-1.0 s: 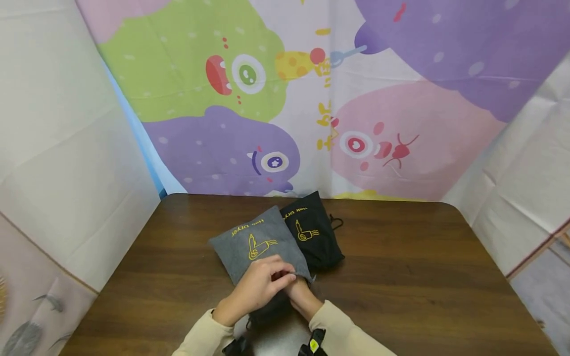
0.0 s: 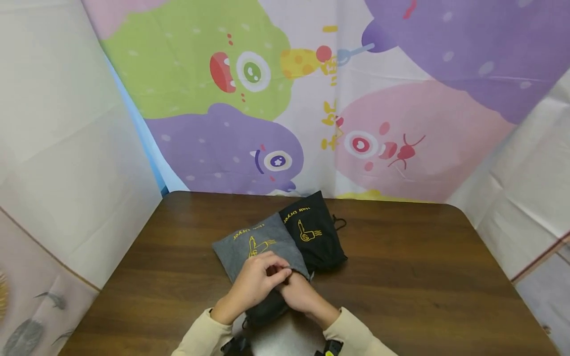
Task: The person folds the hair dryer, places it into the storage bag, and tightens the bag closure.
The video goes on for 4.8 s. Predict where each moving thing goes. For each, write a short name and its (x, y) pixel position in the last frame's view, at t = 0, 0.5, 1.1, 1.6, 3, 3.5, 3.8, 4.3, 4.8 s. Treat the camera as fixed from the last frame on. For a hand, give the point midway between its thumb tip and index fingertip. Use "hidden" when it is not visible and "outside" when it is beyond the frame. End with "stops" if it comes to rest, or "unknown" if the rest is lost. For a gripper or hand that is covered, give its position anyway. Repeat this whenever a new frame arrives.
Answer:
left hand: (288, 266) (288, 265) (288, 266) (290, 271) (240, 286) (246, 287) (243, 287) (245, 291) (240, 300)

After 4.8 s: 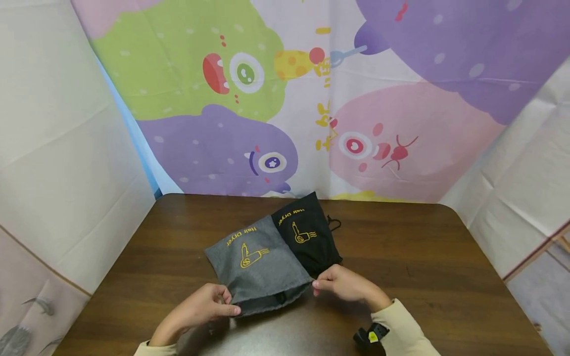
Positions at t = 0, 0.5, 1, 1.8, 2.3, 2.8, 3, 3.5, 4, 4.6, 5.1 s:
left hand: (234, 303) (225, 313) (203, 317) (220, 273) (236, 263) (220, 274) (217, 275) (224, 267) (225, 249) (219, 249) (211, 247)
right hand: (312, 283) (317, 273) (339, 258) (322, 239) (308, 241) (324, 247) (322, 248) (310, 248) (295, 245) (267, 236) (267, 236)

